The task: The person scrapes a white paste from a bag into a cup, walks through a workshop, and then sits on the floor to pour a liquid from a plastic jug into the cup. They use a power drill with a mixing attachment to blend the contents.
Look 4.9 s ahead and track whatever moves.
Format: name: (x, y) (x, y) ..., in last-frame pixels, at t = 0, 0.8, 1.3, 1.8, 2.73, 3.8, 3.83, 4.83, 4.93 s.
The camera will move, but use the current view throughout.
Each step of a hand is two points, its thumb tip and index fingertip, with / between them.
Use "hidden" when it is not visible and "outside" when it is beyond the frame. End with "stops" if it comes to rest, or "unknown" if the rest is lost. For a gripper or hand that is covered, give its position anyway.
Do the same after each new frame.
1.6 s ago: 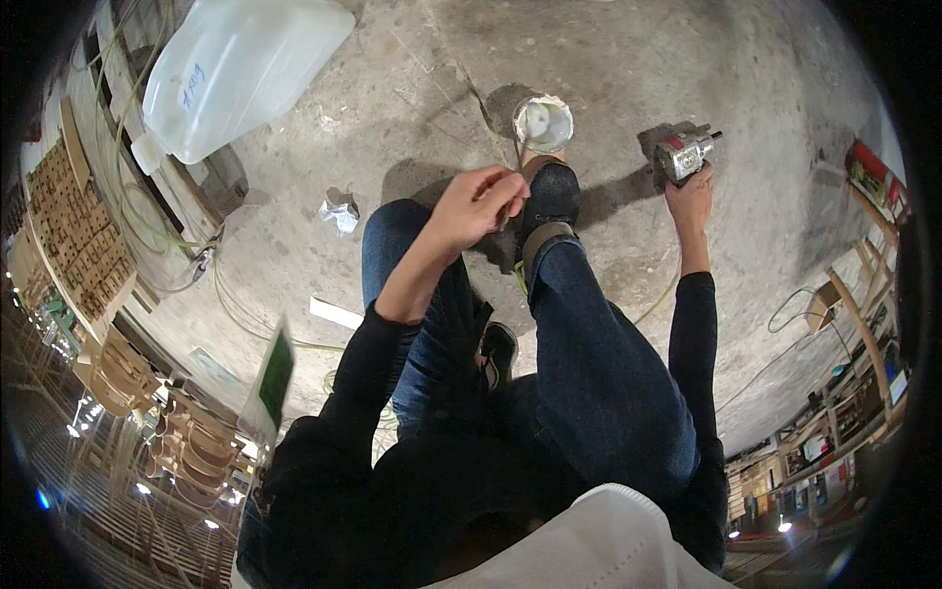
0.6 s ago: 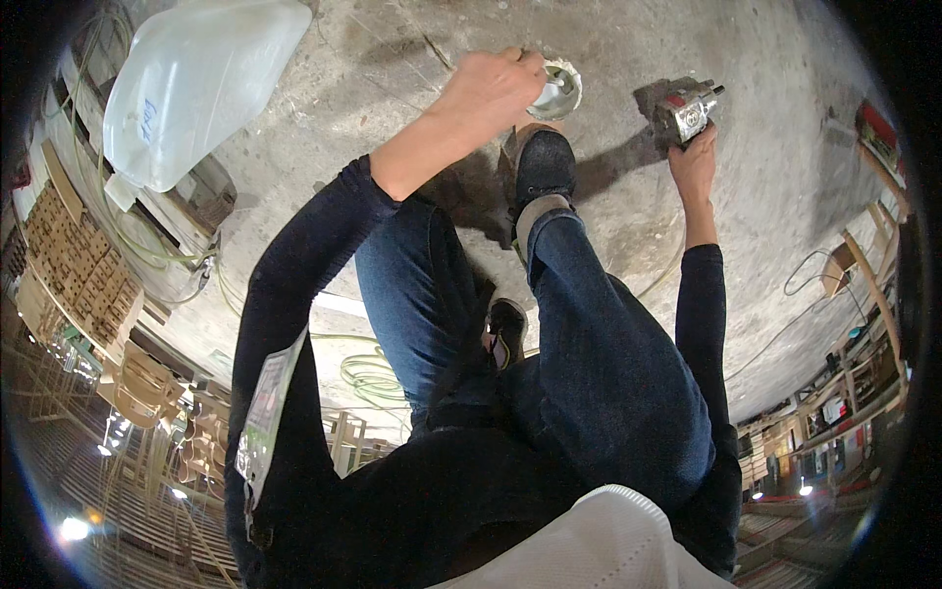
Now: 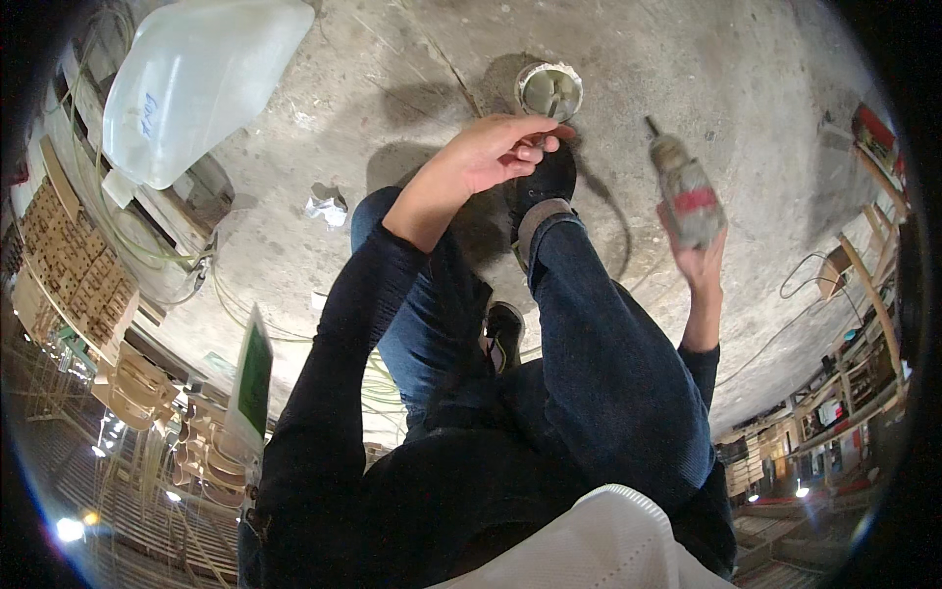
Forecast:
grey power drill with red label: (689, 197) (640, 228) (639, 204) (607, 214) (602, 206) (591, 216) (591, 217) (591, 207) (602, 204)
metal mixing rod attachment: (553, 106) (574, 116) (574, 110) (549, 115) (555, 111) stops
left hand: (549, 120)/(568, 135) (593, 121)/(600, 133) (592, 119)/(604, 133) (448, 170)/(467, 165) (456, 166)/(470, 159) stops
right hand: (658, 213)/(674, 192) (633, 263)/(649, 207) (634, 245)/(645, 204) (615, 253)/(628, 197) (606, 236)/(633, 193) (610, 237)/(632, 204) (610, 238)/(632, 204) (604, 232)/(628, 193) (608, 231)/(637, 191)

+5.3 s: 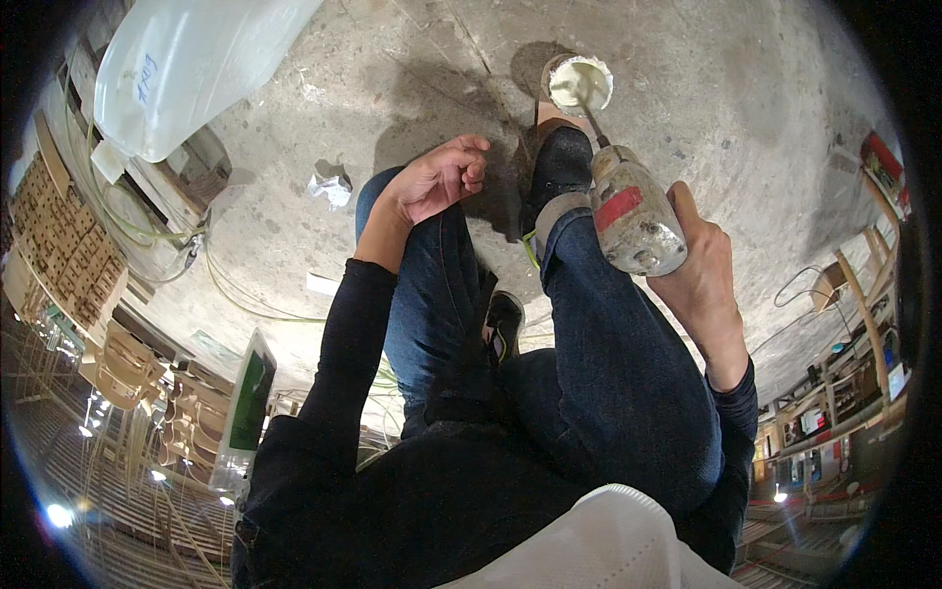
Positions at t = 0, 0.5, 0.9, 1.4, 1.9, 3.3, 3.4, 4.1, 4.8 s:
grey power drill with red label: (634, 214) (623, 206) (624, 209) (624, 220) (617, 214) (617, 224) (616, 222) (619, 221) (617, 206)
left hand: (473, 153)/(486, 146) (475, 155)/(485, 149) (472, 153)/(487, 149) (472, 153)/(485, 148) (471, 153)/(487, 148) (470, 155)/(476, 158) stops

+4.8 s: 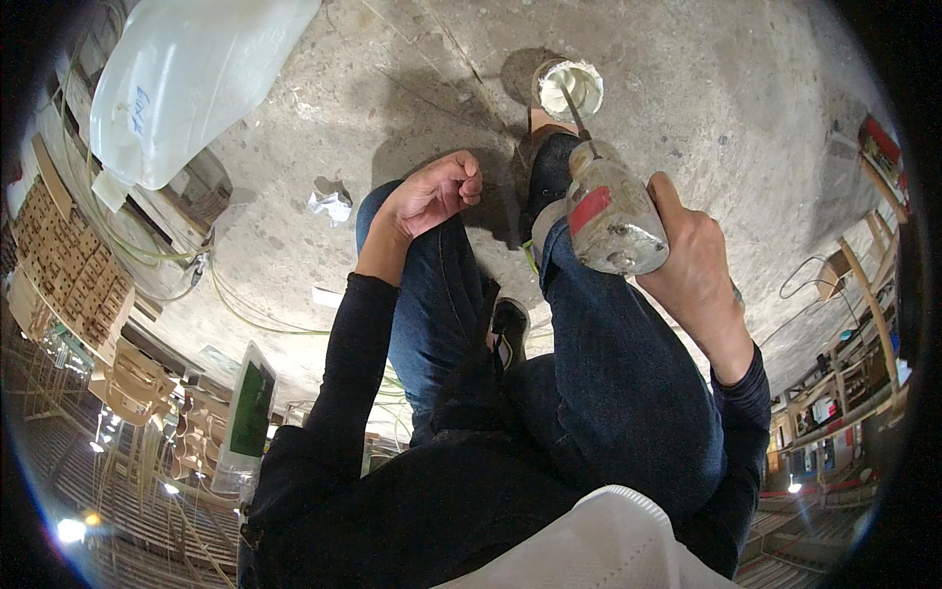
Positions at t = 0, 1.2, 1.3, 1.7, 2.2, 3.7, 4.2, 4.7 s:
metal mixing rod attachment: (571, 107) (578, 123) (578, 117) (575, 114) (568, 114) (569, 125) stops

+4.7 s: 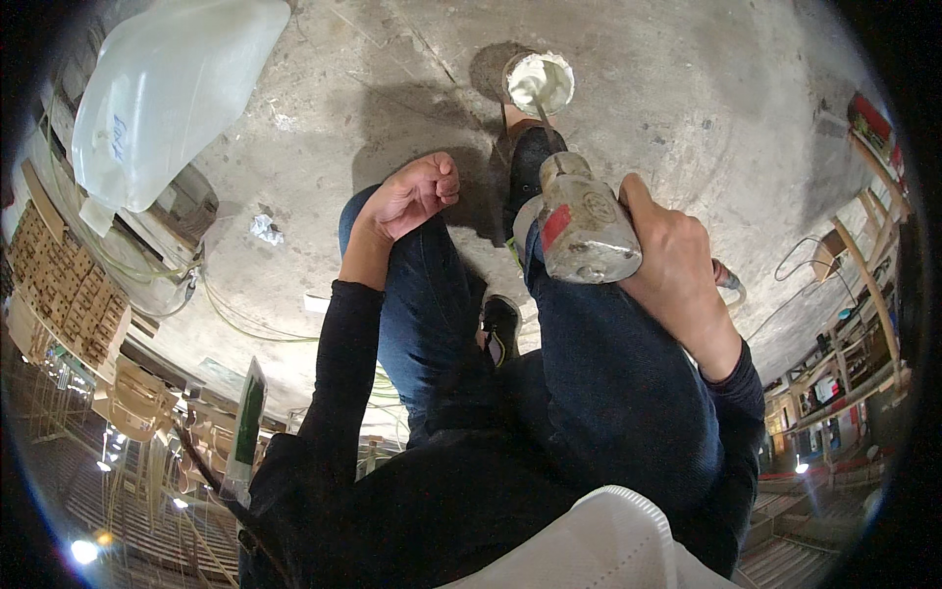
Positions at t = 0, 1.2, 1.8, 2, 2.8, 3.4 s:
grey power drill with red label: (584, 221) (584, 222) (594, 217) (596, 220) (610, 222) (624, 216)
metal mixing rod attachment: (546, 124) (542, 116) (554, 111) (550, 124) (557, 126) (570, 118)
right hand: (612, 237)/(630, 200) (605, 239)/(627, 193) (615, 233)/(637, 200) (613, 234)/(637, 203) (618, 239)/(647, 211) (625, 242)/(655, 208)

